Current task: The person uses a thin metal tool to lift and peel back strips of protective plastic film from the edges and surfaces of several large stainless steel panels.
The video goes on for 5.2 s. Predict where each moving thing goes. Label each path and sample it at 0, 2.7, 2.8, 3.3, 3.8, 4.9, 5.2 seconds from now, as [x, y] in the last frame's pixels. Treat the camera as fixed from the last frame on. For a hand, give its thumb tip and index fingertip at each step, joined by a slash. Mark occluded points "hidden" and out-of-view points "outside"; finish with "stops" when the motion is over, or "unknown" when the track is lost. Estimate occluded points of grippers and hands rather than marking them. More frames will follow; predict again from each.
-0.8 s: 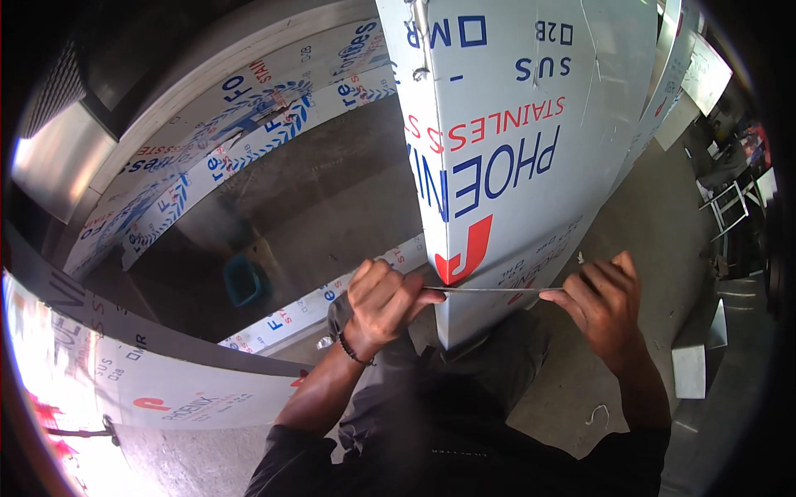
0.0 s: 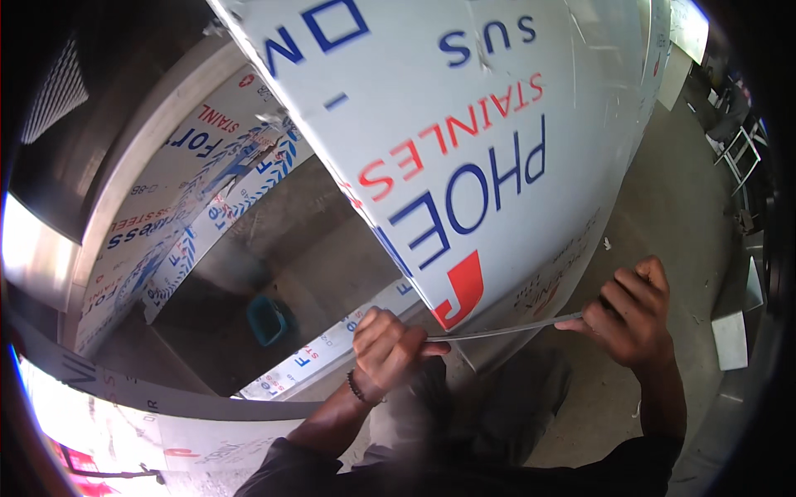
thin flat metal tool: [500, 332] [500, 299] [500, 303] [480, 322] [474, 321] [479, 351] [478, 350]
left hand: [451, 346]/[419, 333] [424, 321]/[397, 319] [427, 319]/[401, 317] [436, 329]/[412, 322] [431, 324]/[400, 316] [439, 359]/[432, 355] [433, 359]/[426, 356]

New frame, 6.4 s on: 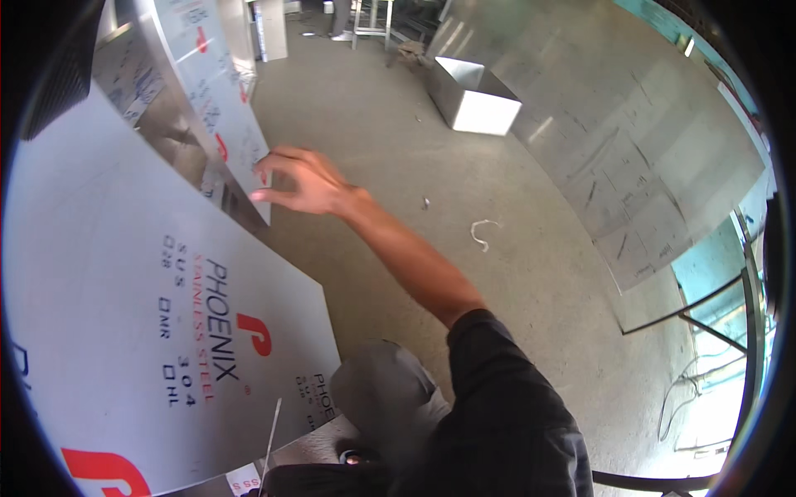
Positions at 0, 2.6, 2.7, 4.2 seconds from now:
thin flat metal tool: [270, 445] [247, 432] [250, 430] [310, 403]
left hand: [255, 496]/[261, 489] [257, 466]/[251, 478] [256, 463]/[250, 475] [306, 426]/[299, 437]
right hand: [257, 199]/[257, 172] [249, 379]/[251, 372] [252, 379]/[255, 372] [331, 367]/[333, 368]

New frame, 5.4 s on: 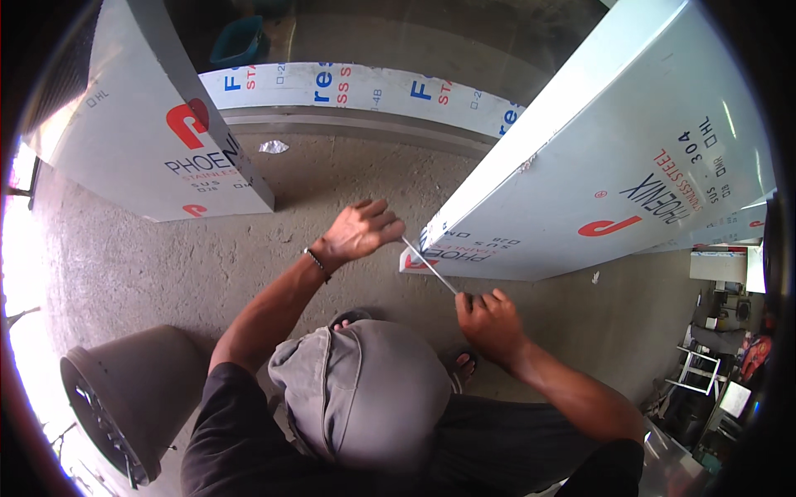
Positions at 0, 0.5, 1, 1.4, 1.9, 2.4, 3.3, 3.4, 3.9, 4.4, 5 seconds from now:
thin flat metal tool: [430, 266] [416, 278] [412, 279] [414, 278] [417, 280] [458, 223] [535, 186] [504, 217] [431, 263] [413, 275] [432, 262]
left hand: [396, 239]/[390, 231] [385, 258]/[386, 249] [377, 253]/[387, 246] [384, 249]/[385, 242] [381, 251]/[391, 246] [401, 164]/[407, 159] [457, 140]/[440, 118] [441, 173]/[432, 154] [392, 236]/[393, 230] [379, 256]/[386, 249] [394, 246]/[383, 234]
right hand: [468, 308]/[466, 297] [446, 308]/[441, 293] [438, 311]/[433, 297] [439, 308]/[438, 303] [441, 306]/[436, 292] [509, 282]/[506, 275] [594, 252]/[605, 266] [562, 265]/[571, 275] [469, 299]/[467, 289] [441, 302]/[435, 285] [458, 283]/[465, 281]

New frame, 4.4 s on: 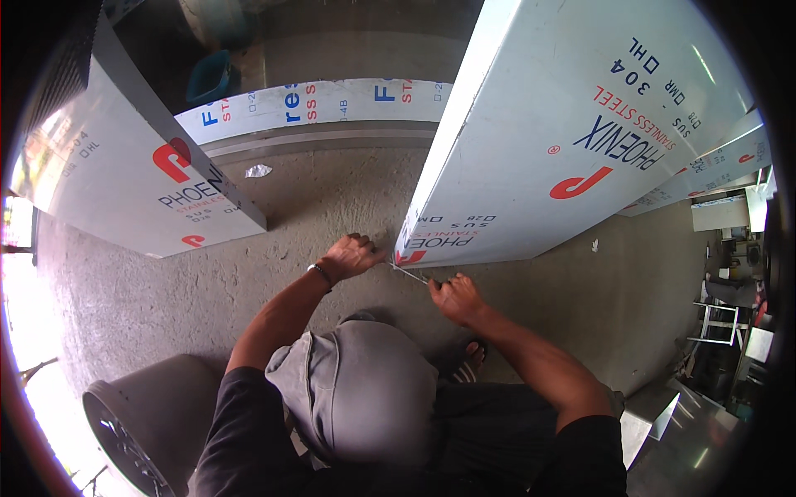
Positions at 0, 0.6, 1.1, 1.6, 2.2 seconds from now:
thin flat metal tool: [409, 273] [421, 256] [447, 249] [491, 146] hidden
left hand: [374, 260]/[380, 252] [381, 246]/[370, 236] [417, 225]/[393, 217] [556, 81]/[506, 38] unknown
right hand: [440, 295]/[431, 280] [450, 272]/[457, 270] [462, 276]/[466, 281] [513, 255]/[499, 272] unknown

